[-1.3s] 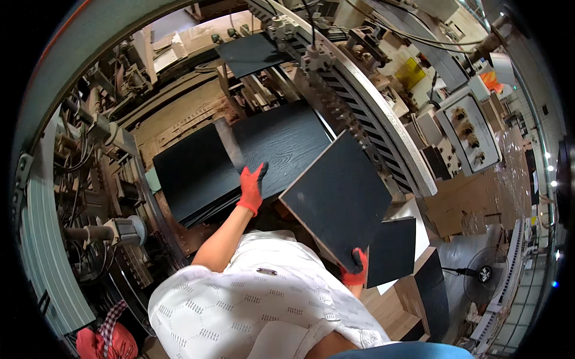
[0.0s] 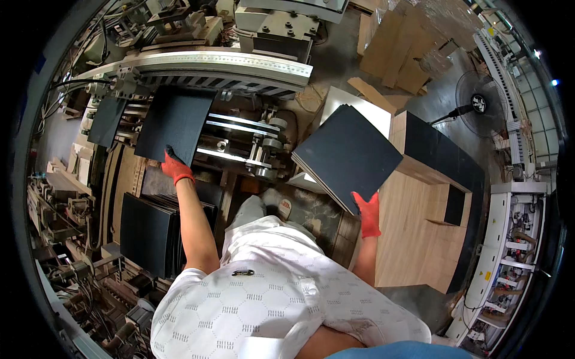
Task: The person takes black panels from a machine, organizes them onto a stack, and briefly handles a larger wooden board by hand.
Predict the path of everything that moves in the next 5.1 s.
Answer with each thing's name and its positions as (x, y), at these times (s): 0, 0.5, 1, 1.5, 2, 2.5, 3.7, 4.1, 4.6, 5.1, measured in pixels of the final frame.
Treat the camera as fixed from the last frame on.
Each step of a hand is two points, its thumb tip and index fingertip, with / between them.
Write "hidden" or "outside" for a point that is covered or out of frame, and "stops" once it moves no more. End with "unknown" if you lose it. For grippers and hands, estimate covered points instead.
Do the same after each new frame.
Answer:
black square panel: (349, 157) (342, 160) (324, 192) (324, 192) (324, 192) (324, 192) hidden hidden hidden hidden
black square panel: (175, 124) (171, 129) (162, 159) (182, 147) (178, 140) (200, 163) (351, 168) (345, 144) (349, 137) (349, 137)
black square panel: (146, 233) (146, 233) (146, 233) (162, 234) (176, 248) (160, 228) (174, 121) (175, 113) (187, 109) (176, 114)
left hand: (166, 145)/(168, 149) (166, 150)/(171, 151) (171, 244)/(160, 249) (177, 273)/(177, 283) (195, 281)/(193, 276) (168, 253)/(166, 250) (168, 142)/(171, 146) (169, 141)/(174, 145) (178, 202)/(172, 198) (176, 225)/(166, 221)
right hand: (355, 192)/(364, 183) (355, 194)/(373, 182) (221, 194)/(223, 175) (202, 158)/(207, 160) (195, 160)/(201, 151) (242, 186)/(236, 176) (352, 219)/(354, 211) (353, 187)/(358, 200) (213, 161)/(223, 140) (181, 138)/(195, 131)

